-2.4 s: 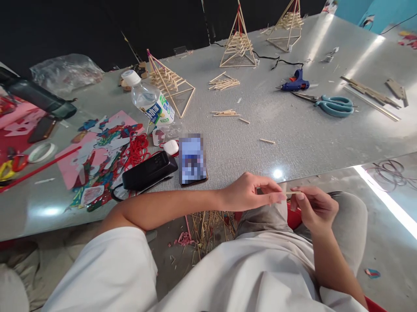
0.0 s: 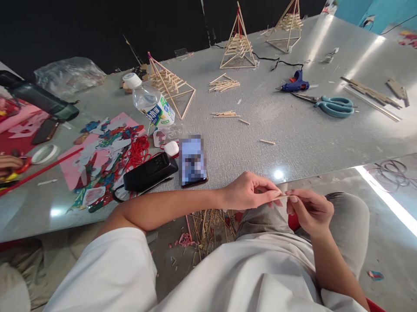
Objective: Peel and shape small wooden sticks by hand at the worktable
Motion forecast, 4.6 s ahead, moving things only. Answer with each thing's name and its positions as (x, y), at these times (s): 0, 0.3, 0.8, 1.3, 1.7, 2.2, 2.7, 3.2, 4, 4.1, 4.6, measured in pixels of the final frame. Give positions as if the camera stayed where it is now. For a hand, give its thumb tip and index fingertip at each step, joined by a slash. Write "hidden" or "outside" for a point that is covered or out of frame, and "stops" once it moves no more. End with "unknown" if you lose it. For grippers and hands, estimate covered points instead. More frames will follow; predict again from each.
left hand: (282, 197)/(284, 201) (286, 202)/(282, 197) (282, 198)/(283, 199) (279, 198)/(285, 198) (285, 205)/(284, 200) (280, 206)/(287, 204) (279, 206)/(288, 205) (279, 207)/(287, 204) (279, 206)/(287, 205) (277, 206)/(287, 205) (282, 208)/(284, 207)

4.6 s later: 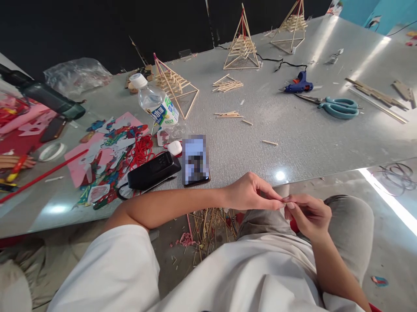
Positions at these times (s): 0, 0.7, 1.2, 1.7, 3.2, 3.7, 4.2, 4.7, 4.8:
short thin wooden stick: (285, 203) (289, 197) (286, 194) (286, 192) (289, 200) (285, 198) (286, 196) stops
left hand: (285, 210)/(287, 209) (282, 202)/(287, 204) (281, 199)/(282, 207) (280, 196)/(286, 202) (282, 202)/(286, 203) stops
right hand: (287, 203)/(284, 204) (299, 194)/(291, 194) (287, 195)/(287, 189) (290, 194)/(285, 191) (286, 202)/(292, 192) (289, 196)/(285, 200) (290, 196)/(285, 200) (299, 196)/(289, 198) (297, 197)/(292, 192)

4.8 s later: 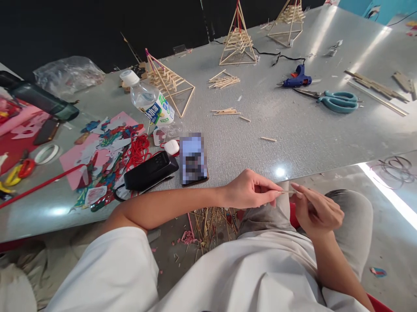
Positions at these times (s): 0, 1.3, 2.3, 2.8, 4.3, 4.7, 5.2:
short thin wooden stick: (287, 192) (289, 192) (291, 198) (282, 195) (286, 199) (293, 199) (290, 200)
left hand: (280, 196)/(286, 197) (292, 200)/(275, 198) (286, 199)/(287, 203) (277, 184)/(285, 193) (276, 194)/(282, 204) (280, 194)/(286, 198) (285, 197)/(289, 199)
right hand: (296, 192)/(291, 188) (247, 202)/(250, 206) unknown

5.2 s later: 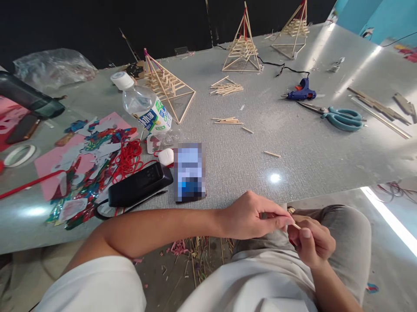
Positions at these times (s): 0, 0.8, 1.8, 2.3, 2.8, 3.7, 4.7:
short thin wooden stick: (295, 226) (296, 226) (295, 219) (298, 222) (296, 219) (292, 219) (292, 215)
left hand: (292, 225)/(295, 225) (292, 231)/(291, 230) (280, 218)/(293, 220) (294, 239)/(282, 224) (283, 222)/(293, 219) (285, 221)/(290, 220) (288, 216)/(287, 219)
right hand: (299, 228)/(294, 243) (299, 226)/(290, 233) (301, 221)/(291, 232) (308, 223)/(295, 233) (300, 219)/(292, 233) (287, 217)/(284, 222) (298, 218)/(286, 212)

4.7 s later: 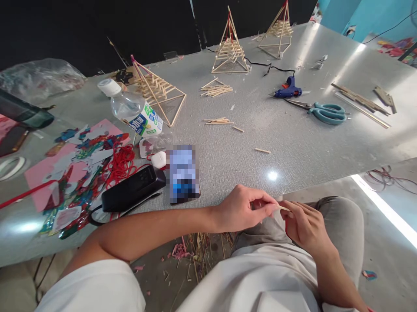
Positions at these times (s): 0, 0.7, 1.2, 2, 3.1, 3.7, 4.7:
short thin wooden stick: (283, 208) (281, 217) (281, 217) (290, 212) (281, 213) (285, 212) (244, 139)
left hand: (278, 209)/(279, 212) (278, 219)/(280, 220) (276, 219)/(280, 218) (282, 220)/(287, 213) (274, 213)/(290, 219) (279, 219)/(290, 222) (277, 196)/(261, 233)
right hand: (289, 210)/(277, 205) (283, 219)/(277, 224) (283, 219)/(275, 222) (296, 211)/(290, 222) (284, 207)/(280, 221) (285, 205)/(281, 221) (255, 135)/(251, 135)

